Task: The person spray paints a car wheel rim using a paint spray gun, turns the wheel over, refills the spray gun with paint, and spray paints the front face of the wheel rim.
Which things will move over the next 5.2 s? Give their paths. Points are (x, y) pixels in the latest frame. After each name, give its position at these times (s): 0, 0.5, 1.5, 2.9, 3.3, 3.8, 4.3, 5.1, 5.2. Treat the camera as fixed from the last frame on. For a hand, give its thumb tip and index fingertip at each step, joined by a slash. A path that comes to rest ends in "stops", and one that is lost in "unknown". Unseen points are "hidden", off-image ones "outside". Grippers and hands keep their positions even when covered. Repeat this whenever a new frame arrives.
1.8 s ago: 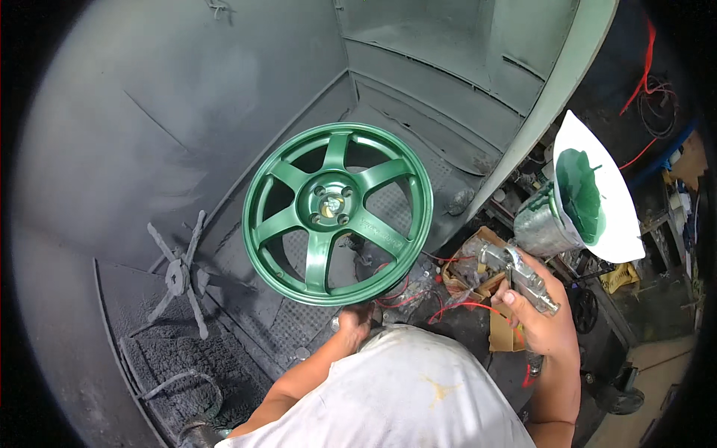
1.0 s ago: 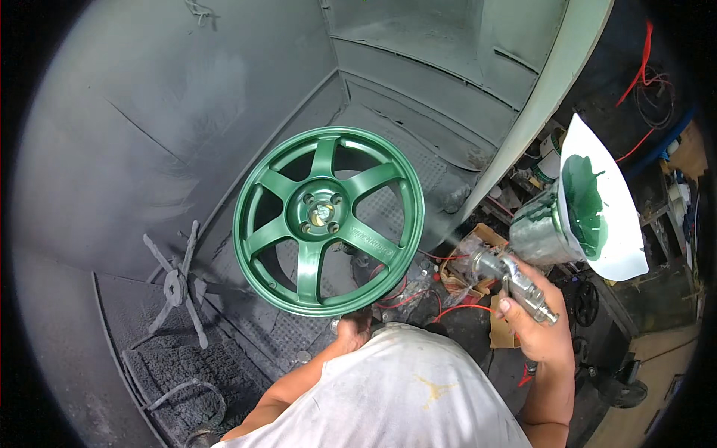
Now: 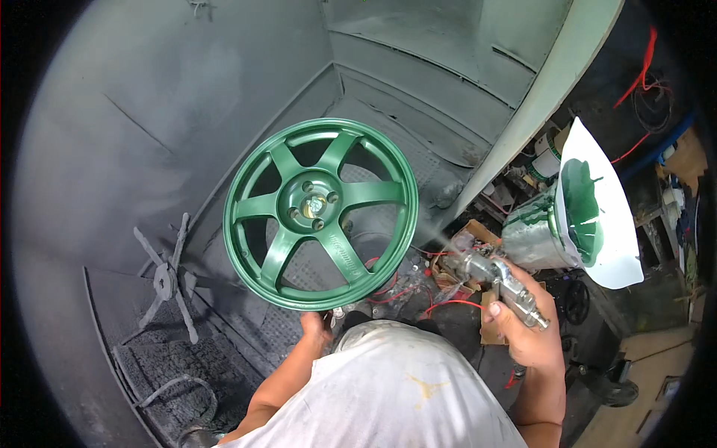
green six-spoke wheel rim: (315, 206) (308, 205) (295, 204) (280, 208) (276, 210) (267, 211) (269, 212) (264, 211) (259, 211)
metal spray gun with paint cup and paper filter: (513, 262) (485, 266) (461, 240) (381, 232) (322, 243) (352, 231) (339, 229) (331, 222) (324, 220)
left hand: (313, 299)/(319, 300) (282, 289)/(285, 286) (287, 295)/(297, 297) (267, 290)/(278, 292) (243, 279)/(252, 277) (264, 289)/(273, 290) (257, 285)/(269, 286) (253, 287)/(263, 287) (260, 284)/(273, 285)
right hand: (489, 310)/(491, 267) (467, 320)/(464, 271) (430, 289)/(442, 244) (353, 282)/(365, 241) (299, 291)/(310, 253) (326, 272)/(340, 237) (314, 271)/(326, 234) (308, 261)/(322, 229) (302, 260)/(318, 226)

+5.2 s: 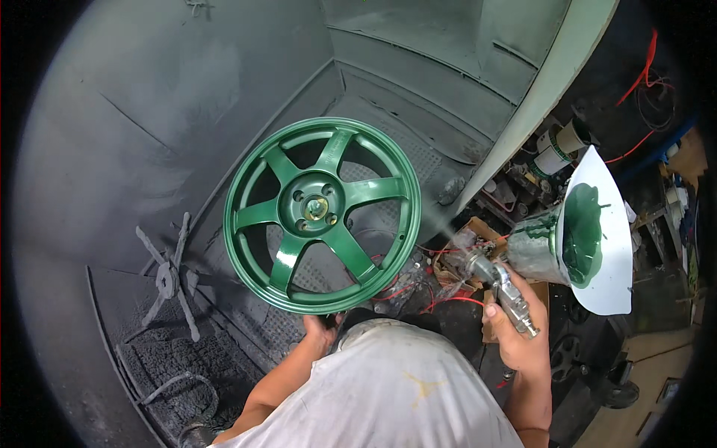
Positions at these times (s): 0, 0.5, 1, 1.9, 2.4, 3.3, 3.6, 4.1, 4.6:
metal spray gun with paint cup and paper filter: (518, 267) (513, 277) (486, 280) (521, 278) (514, 284) (478, 304) (478, 323) (514, 310) (491, 322)
left hand: (314, 295)/(329, 297) (303, 293)/(317, 292) (271, 286)/(281, 283) (304, 292)/(316, 292) (264, 285)/(273, 280) (284, 299)/(294, 291) (283, 298)/(293, 293) (312, 306)/(320, 303) (349, 309)/(353, 301)
right hand: (489, 308)/(499, 268) (483, 321)/(491, 281) (457, 326)/(460, 290) (494, 317)/(505, 278) (487, 322)/(496, 284) (472, 359)/(463, 319) (476, 374)/(463, 337) (502, 354)/(499, 313) (486, 371)/(476, 337)

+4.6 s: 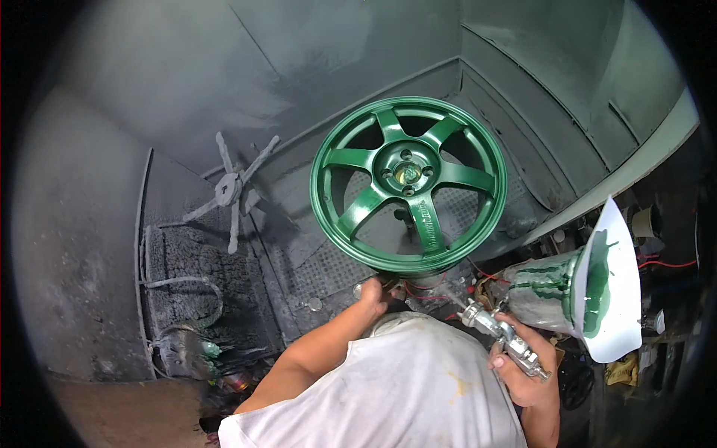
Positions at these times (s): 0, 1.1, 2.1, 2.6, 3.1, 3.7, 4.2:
metal spray gun with paint cup and paper filter: (518, 311) (534, 315) (549, 315) (513, 332) (554, 314) (529, 320) (531, 330)
left hand: (386, 278)/(393, 272) (373, 269)/(378, 270) (360, 260)/(365, 258) (392, 267)/(400, 264) (363, 259)/(366, 255) (399, 283)/(409, 278) (387, 271)/(393, 264)
right hand: (493, 361)/(498, 322) (508, 363)/(516, 321) (517, 360)/(527, 322) (490, 380)/(489, 345) (526, 352)/(536, 316) (501, 365)/(508, 328) (509, 378)/(512, 340)

